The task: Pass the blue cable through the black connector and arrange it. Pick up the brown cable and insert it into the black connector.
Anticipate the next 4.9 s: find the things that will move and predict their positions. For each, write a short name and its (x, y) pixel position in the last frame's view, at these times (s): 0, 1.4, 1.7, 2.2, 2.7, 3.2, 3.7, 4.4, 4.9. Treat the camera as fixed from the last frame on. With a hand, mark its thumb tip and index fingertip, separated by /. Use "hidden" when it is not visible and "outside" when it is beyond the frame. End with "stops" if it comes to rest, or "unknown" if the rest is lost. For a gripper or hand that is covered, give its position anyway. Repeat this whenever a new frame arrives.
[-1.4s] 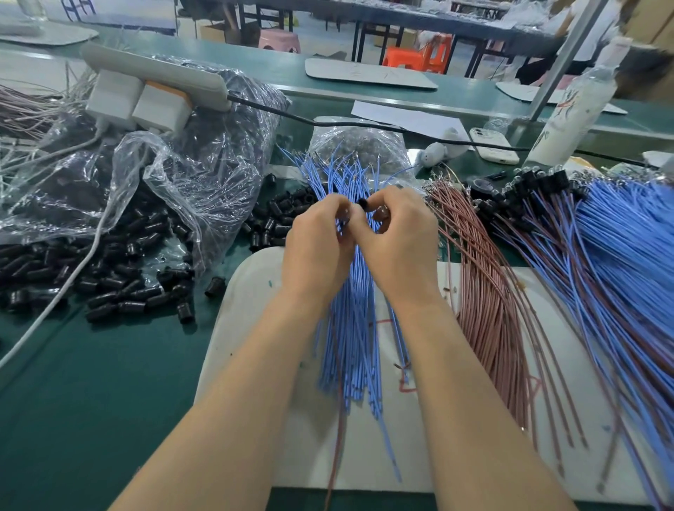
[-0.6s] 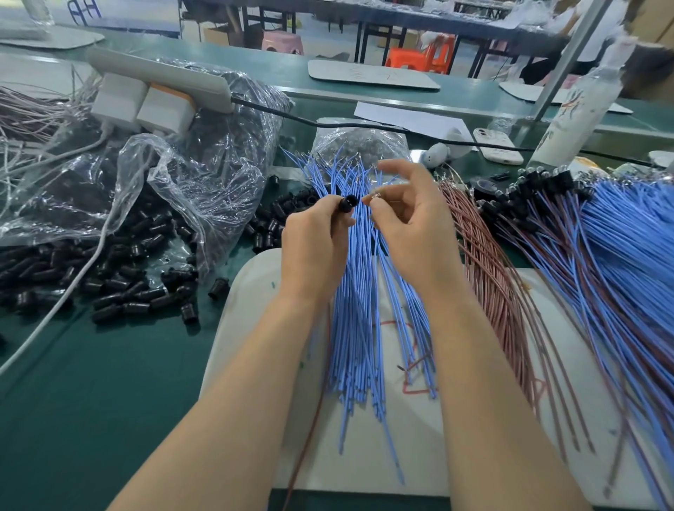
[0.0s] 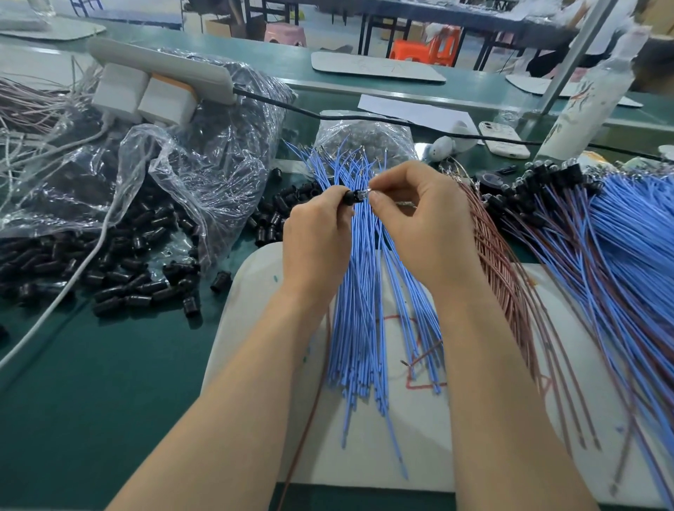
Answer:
black connector with blue and brown cables attached: (352, 197) (361, 209) (360, 206) (357, 205) (360, 205) (360, 205) (359, 205) (365, 197) (354, 200)
left hand: (345, 199)/(348, 199) (358, 211)/(367, 204) (357, 209)/(362, 202) (355, 206)/(357, 201) (357, 207)/(360, 202) (359, 207)/(360, 202) (359, 213)/(361, 198) (356, 215)/(354, 189) (348, 210)/(358, 205)
right hand: (374, 193)/(369, 187) (426, 210)/(423, 199) (437, 224)/(426, 204) (448, 232)/(442, 216) (463, 234)/(443, 220) (464, 238)/(458, 226) (439, 234)/(435, 228) (357, 198)/(366, 196) (345, 206)/(359, 204)

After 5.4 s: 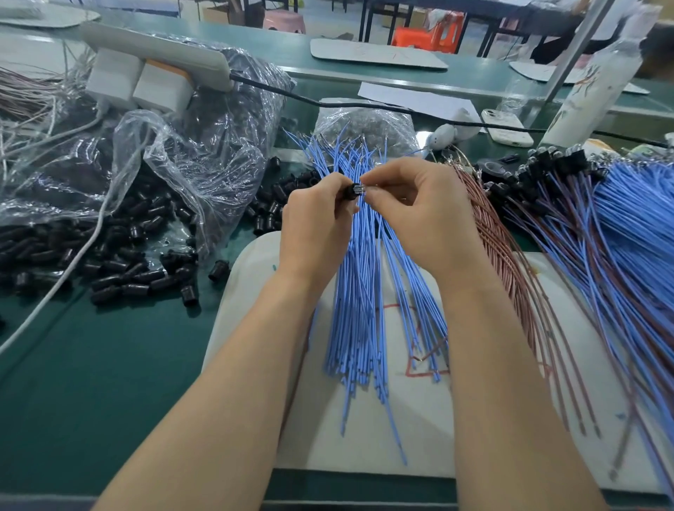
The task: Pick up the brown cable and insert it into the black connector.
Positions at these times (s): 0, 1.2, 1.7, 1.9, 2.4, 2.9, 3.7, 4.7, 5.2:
black connector with blue and brown cables attached: (351, 192) (373, 209) (368, 201) (369, 203) (366, 182) outside (591, 178) hidden hidden
small metal insert: (360, 189) (385, 209) (382, 198) (382, 200) hidden hidden hidden hidden hidden
left hand: (348, 196)/(355, 196) (372, 212)/(376, 203) (368, 206)/(370, 199) (370, 208)/(371, 201) (372, 185)/(372, 178) outside (586, 186)/(580, 205) (281, 159)/(291, 154) (322, 173)/(322, 173)
right hand: (370, 190)/(360, 179) (387, 208)/(386, 201) (385, 188)/(387, 190) (381, 191)/(384, 194) (378, 170)/(360, 169) outside/(654, 107) (605, 196)/(608, 180) (318, 172)/(313, 169) (338, 222)/(363, 223)

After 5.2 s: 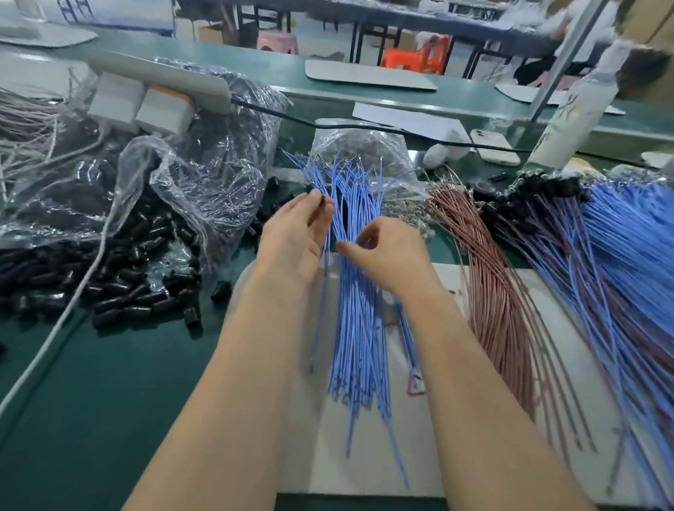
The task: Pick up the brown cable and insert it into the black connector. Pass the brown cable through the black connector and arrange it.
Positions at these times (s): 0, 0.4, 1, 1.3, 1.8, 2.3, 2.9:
black connector: (312, 192) (314, 194) (387, 219) (350, 214) (346, 217) (349, 216) (358, 220)
blue cable: hidden (392, 335) (432, 187) (512, 181) (514, 171) (514, 166) (523, 170)
left hand: (321, 194)/(321, 194) (325, 199)/(322, 194) (385, 229)/(393, 226) (357, 220)/(354, 213) (345, 224)/(354, 211) (345, 220)/(359, 202) (350, 226)/(364, 200)
right hand: (337, 241)/(360, 241) (362, 229)/(367, 250) (399, 200)/(392, 211) (468, 188)/(451, 192) (495, 168)/(476, 172) (493, 163)/(472, 170) (503, 169)/(483, 174)

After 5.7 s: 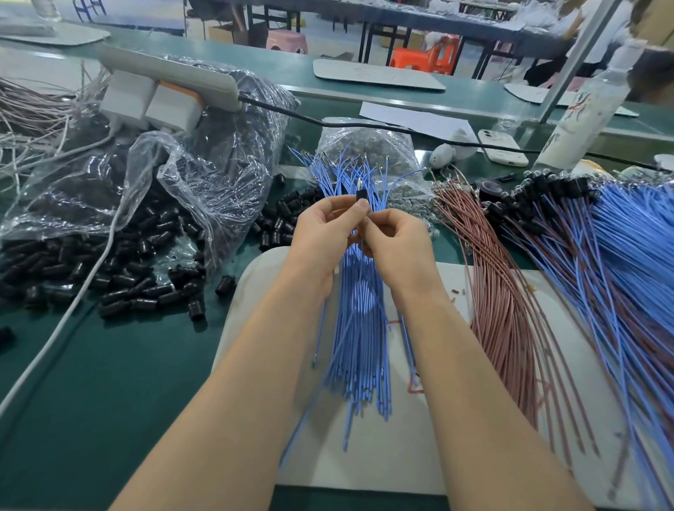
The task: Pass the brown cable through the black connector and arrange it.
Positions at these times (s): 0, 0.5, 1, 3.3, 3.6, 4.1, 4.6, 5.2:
black connector: hidden hidden (343, 192) (335, 189) (309, 184) (348, 187) (355, 182) (364, 211)
blue cable: (343, 342) (355, 365) (368, 356) (369, 355) (336, 353) (348, 354) (361, 354) (355, 366)
brown cable: hidden hidden hidden hidden hidden (470, 309) (388, 313) (485, 185)
right hand: (347, 223)/(357, 231) (338, 225)/(345, 232) (337, 225)/(343, 235) (342, 224)/(341, 239) (464, 245)/(478, 232) (476, 195)/(475, 192) (378, 229)/(372, 241) (493, 179)/(479, 176)

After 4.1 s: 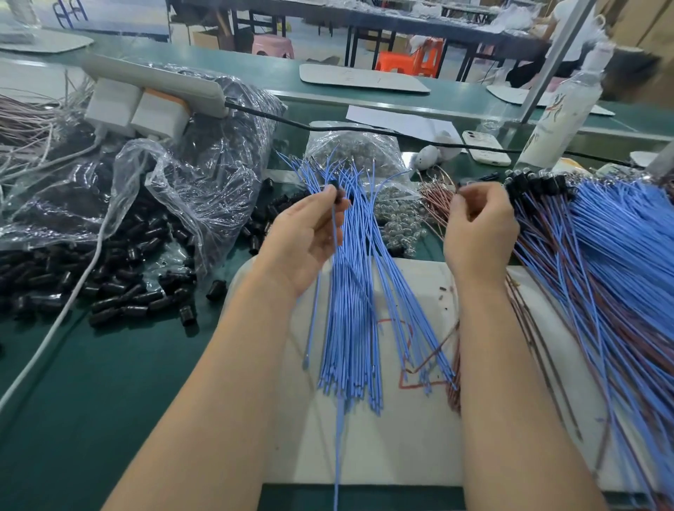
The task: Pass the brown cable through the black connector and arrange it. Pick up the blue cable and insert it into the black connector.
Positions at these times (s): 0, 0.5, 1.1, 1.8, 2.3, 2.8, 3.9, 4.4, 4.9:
black connector: (335, 190) (341, 185) (352, 213) (365, 226) (321, 188) (321, 201) (288, 187) (312, 189) (345, 197)
blue cable: (340, 353) (353, 353) (347, 365) (319, 372) (306, 353) (311, 357) (313, 351) (318, 355) (330, 361)
brown cable: (457, 306) (378, 311) (467, 184) (471, 167) (342, 135) (323, 258) (349, 288) (334, 359) (357, 355)
left hand: (339, 193)/(348, 197) (343, 193)/(354, 189) (353, 216)/(354, 209) (361, 228)/(368, 215) (321, 197)/(335, 203) (320, 205)/(333, 207) (293, 189)/(293, 186) (316, 195)/(315, 192) (345, 205)/(346, 199)
right hand: (459, 195)/(458, 192) (365, 230)/(361, 242) (474, 179)/(461, 176) (451, 170)/(438, 176) (318, 223)/(318, 200) (329, 220)/(329, 220) (327, 246)/(323, 242) (307, 298)/(320, 296) (338, 230)/(345, 239)

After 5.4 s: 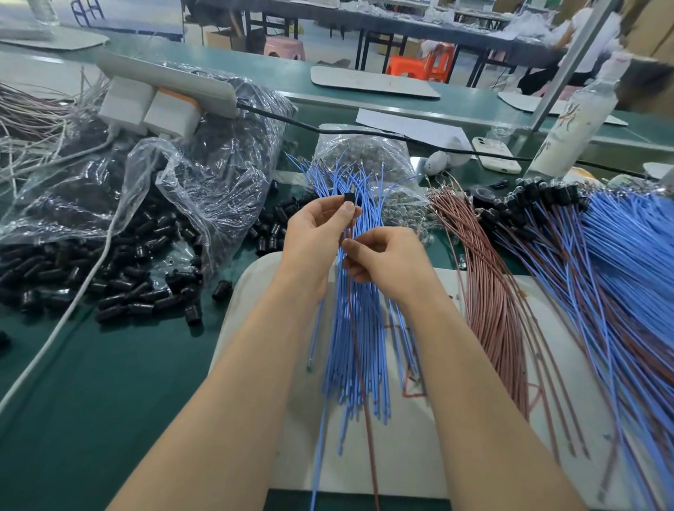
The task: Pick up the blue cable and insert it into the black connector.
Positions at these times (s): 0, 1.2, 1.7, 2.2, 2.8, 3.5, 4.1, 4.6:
black connector: (350, 198) (349, 194) (363, 206) (370, 215) (372, 218) (373, 216) (378, 220) (366, 205)
blue cable: (331, 363) (324, 362) (317, 368) (310, 367) (310, 365) (311, 363) (310, 359) (310, 357)
brown cable: (359, 358) (359, 357) (375, 368) stops
left hand: (349, 207)/(350, 202) (345, 204)/(350, 197) (364, 218)/(366, 206) (370, 226)/(378, 213) (371, 229)/(378, 215) (373, 228)/(379, 213) (375, 234)/(386, 217) (367, 214)/(376, 200)
right hand: (344, 242)/(344, 252) (344, 245)/(338, 254) (371, 227)/(363, 229) (376, 228)/(367, 229) (379, 232)/(372, 233) (376, 229)/(370, 229) (378, 234)/(373, 234) (447, 242)/(432, 229)

